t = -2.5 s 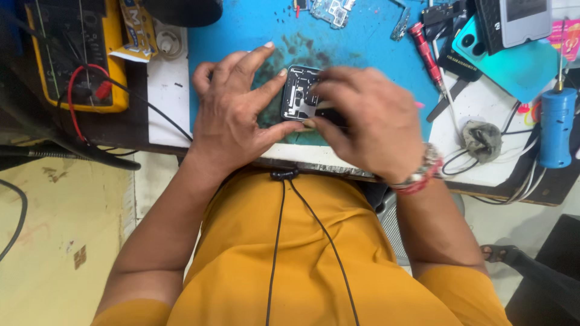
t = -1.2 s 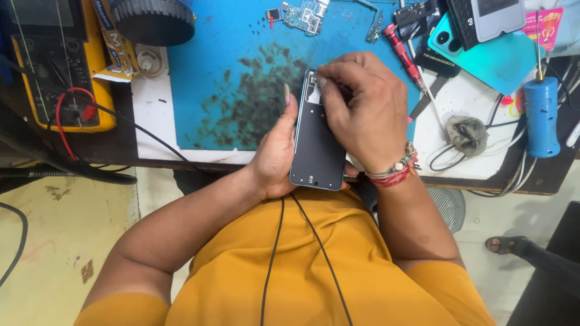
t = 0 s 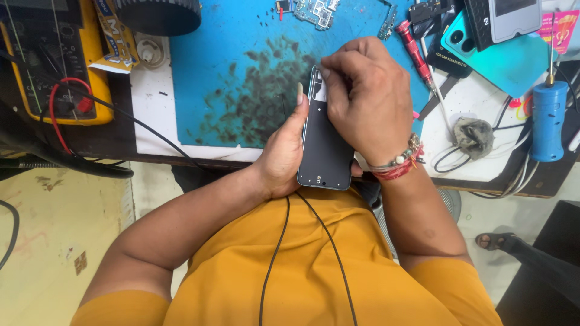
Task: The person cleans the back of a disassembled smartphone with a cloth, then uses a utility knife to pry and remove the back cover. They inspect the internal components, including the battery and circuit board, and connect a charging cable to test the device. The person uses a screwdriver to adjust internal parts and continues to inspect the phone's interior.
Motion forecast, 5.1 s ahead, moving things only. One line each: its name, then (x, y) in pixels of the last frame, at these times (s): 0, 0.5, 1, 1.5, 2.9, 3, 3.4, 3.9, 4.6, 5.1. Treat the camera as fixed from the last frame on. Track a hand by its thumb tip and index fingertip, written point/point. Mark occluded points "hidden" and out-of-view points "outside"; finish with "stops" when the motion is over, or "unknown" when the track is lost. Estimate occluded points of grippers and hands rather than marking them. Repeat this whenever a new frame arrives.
disassembled smartphone with black face and teal frame: (329, 129) (330, 125) (332, 123) (331, 124) (326, 126) (327, 125) (338, 125) (349, 133) (356, 122) (355, 125)
pink utility knife: (372, 96) (367, 141) (363, 169) (359, 174) (378, 103) (373, 121) (361, 168) (426, 101) (446, 140) (382, 113)
left hand: (298, 93)/(353, 112) (295, 96)/(339, 104) (298, 90)/(352, 103) (298, 90)/(355, 103) (299, 93)/(347, 101) (300, 95)/(341, 99) (308, 93)/(362, 112) (318, 81)/(385, 134) (340, 163)/(323, 84) (335, 160)/(319, 71)
right hand: (327, 66)/(328, 62) (321, 144)/(315, 135) (317, 179)/(305, 168) (316, 193)/(300, 180) (326, 85)/(329, 83) (324, 114)/(318, 107) (322, 195)/(301, 177) (380, 89)/(378, 78) (411, 129)/(421, 106) (359, 105)/(342, 70)

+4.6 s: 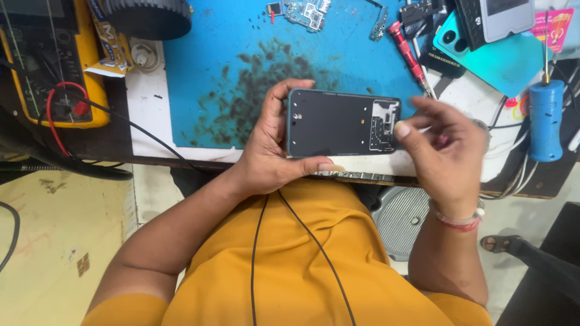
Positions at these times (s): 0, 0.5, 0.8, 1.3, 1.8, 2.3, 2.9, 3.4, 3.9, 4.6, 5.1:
disassembled smartphone with black face and teal frame: (343, 123) (344, 126) (339, 121) (338, 121) (338, 121) (340, 124) (342, 126) (343, 131) (342, 135) (320, 140) (302, 141)
pink utility knife: (439, 138) (369, 113) (347, 111) (346, 114) (345, 117) (344, 121) (350, 144) (354, 144) (367, 131) (366, 139) hidden
left hand: (330, 165)/(309, 86) (326, 162)/(305, 74) (322, 156)/(309, 77) (321, 154)/(306, 78) (321, 153)/(307, 77) (319, 154)/(308, 78) (304, 154)/(310, 77) (306, 159)/(316, 82) (320, 159)/(325, 86) (290, 129)/(324, 81) (273, 87)/(312, 88)
right hand: (402, 128)/(413, 104) (345, 106)/(326, 72) (322, 104)/(319, 92) (314, 100)/(311, 87) (311, 106)/(308, 93) (312, 120)/(310, 110) (311, 147)/(304, 136) (312, 156)/(305, 142) (337, 153)/(312, 141) (335, 122)/(338, 105) (302, 91)/(301, 77)

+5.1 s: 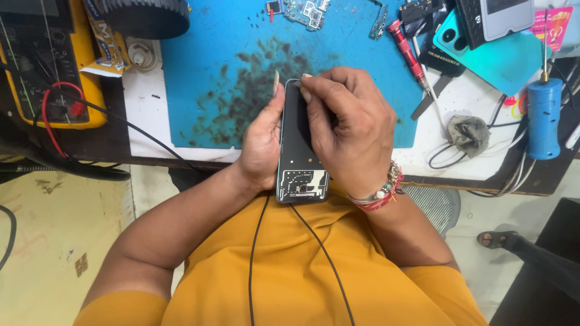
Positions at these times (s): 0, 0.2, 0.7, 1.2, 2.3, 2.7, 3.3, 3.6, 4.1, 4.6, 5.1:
pink utility knife: hidden hidden hidden hidden (344, 124) (347, 117) (354, 106) (341, 137) (337, 179) (362, 92) (337, 182)
left hand: (277, 86)/(317, 88) (277, 85)/(318, 87) (278, 84)/(314, 91) (276, 84)/(314, 91) (279, 80)/(316, 92) (272, 80)/(332, 94) (280, 85)/(314, 85) (273, 80)/(333, 92) (274, 79)/(337, 85) (283, 83)/(316, 81) (276, 79)/(339, 85)
right hand: (308, 92)/(308, 77) (305, 91)/(304, 74) (301, 98)/(294, 84) (303, 101)/(295, 89) (302, 118)/(292, 103) (299, 141)/(285, 125) (305, 95)/(296, 79) (301, 137)/(284, 124) (293, 194)/(276, 177) (314, 88)/(304, 83) (297, 202)/(279, 185)

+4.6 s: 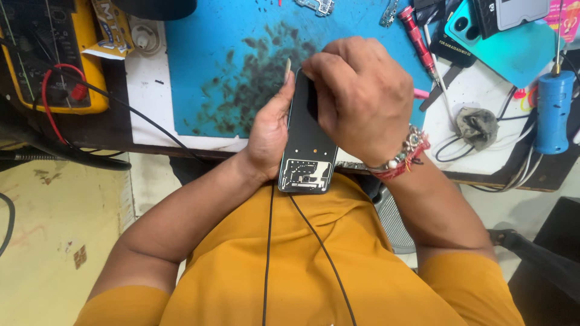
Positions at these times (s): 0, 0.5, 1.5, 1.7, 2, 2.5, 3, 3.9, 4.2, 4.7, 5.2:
disassembled smartphone with black face and teal frame: (315, 130) (315, 128) (316, 128) (316, 127) (314, 127) (317, 129) (317, 126) (294, 88) (284, 74) (262, 63) (254, 66)
pink utility knife: (372, 82) (343, 174) (350, 114) (344, 127) (346, 128) (349, 128) (339, 188) (329, 160) (336, 163) (346, 150) (362, 136)
left hand: (289, 75)/(323, 72) (283, 70)/(347, 77) (285, 74)/(316, 77) (283, 74)/(319, 76) (285, 71)/(324, 77) (289, 70)/(329, 79) (288, 68)/(350, 76) (240, 65)/(301, 33) (217, 37)/(292, 26) (175, 47)/(269, 26) (251, 143)/(266, 18)
right hand: (322, 78)/(313, 73) (303, 196)/(285, 178) (310, 102)/(295, 85) (312, 116)/(302, 104) (311, 79)/(315, 79) (313, 114)/(302, 105) (297, 200)/(283, 182) (296, 131)/(319, 91) (309, 164)/(297, 158) (323, 164)/(303, 147) (339, 106)/(339, 84)

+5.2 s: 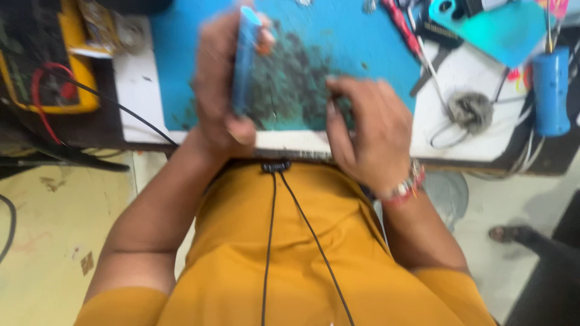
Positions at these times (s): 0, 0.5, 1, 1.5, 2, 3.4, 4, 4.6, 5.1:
disassembled smartphone with black face and teal frame: (245, 62) (225, 53) (304, 91) (311, 104) (275, 67) (274, 75) (298, 89) (240, 56) (270, 73)
pink utility knife: (350, 123) (366, 107) stops
crumpled grey cleaning cloth: (469, 112) (481, 125) (302, 63) (296, 108) (278, 149) (309, 139) (318, 136) (333, 151) (442, 107)
left hand: (242, 133)/(256, 18) (157, 52)/(256, 34) (262, 82)/(317, 66) (267, 100)/(322, 76) (216, 50)/(298, 32) (216, 64)/(302, 46) (236, 79)/(308, 60) (173, 54)/(260, 19) (225, 50)/(279, 33)
right hand: (331, 102)/(329, 79) (462, 115)/(495, 106) (315, 86)/(330, 68) (297, 109)/(304, 102) (297, 150)/(279, 144) (314, 141)/(314, 135) (327, 136)/(323, 129) (342, 157)/(346, 156) (320, 155)/(354, 158)

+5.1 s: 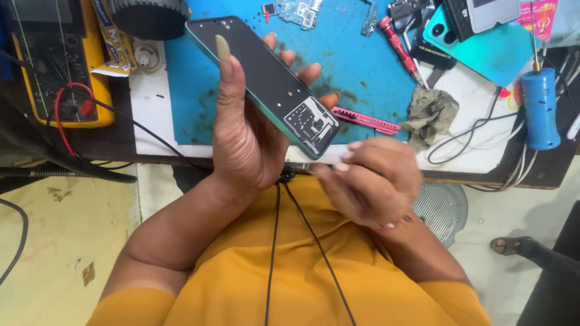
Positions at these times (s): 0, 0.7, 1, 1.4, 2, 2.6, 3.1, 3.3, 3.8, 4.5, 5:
disassembled smartphone with black face and teal frame: (265, 86) (260, 98) (262, 95) (260, 92) (254, 84) (248, 88) (258, 88) (260, 74) (268, 77) (275, 86) (272, 75)
left hand: (220, 66)/(272, 48) (222, 81)/(264, 67) (237, 82)/(264, 60) (253, 89)/(255, 56) (284, 96)/(234, 59) (276, 97)/(235, 49) (275, 95)/(256, 51) (304, 121)/(275, 47) (305, 117)/(295, 54) (309, 123)/(304, 66) (303, 121)/(302, 62)
right hand: (315, 164)/(347, 167) (319, 125)/(341, 130) (299, 134)/(333, 137) (310, 132)/(330, 141) (310, 116)/(322, 116) (302, 123)/(325, 133) (309, 116)/(327, 125) (311, 122)/(327, 127) (323, 119)/(334, 123) (323, 121)/(337, 123) (309, 127)/(325, 123)

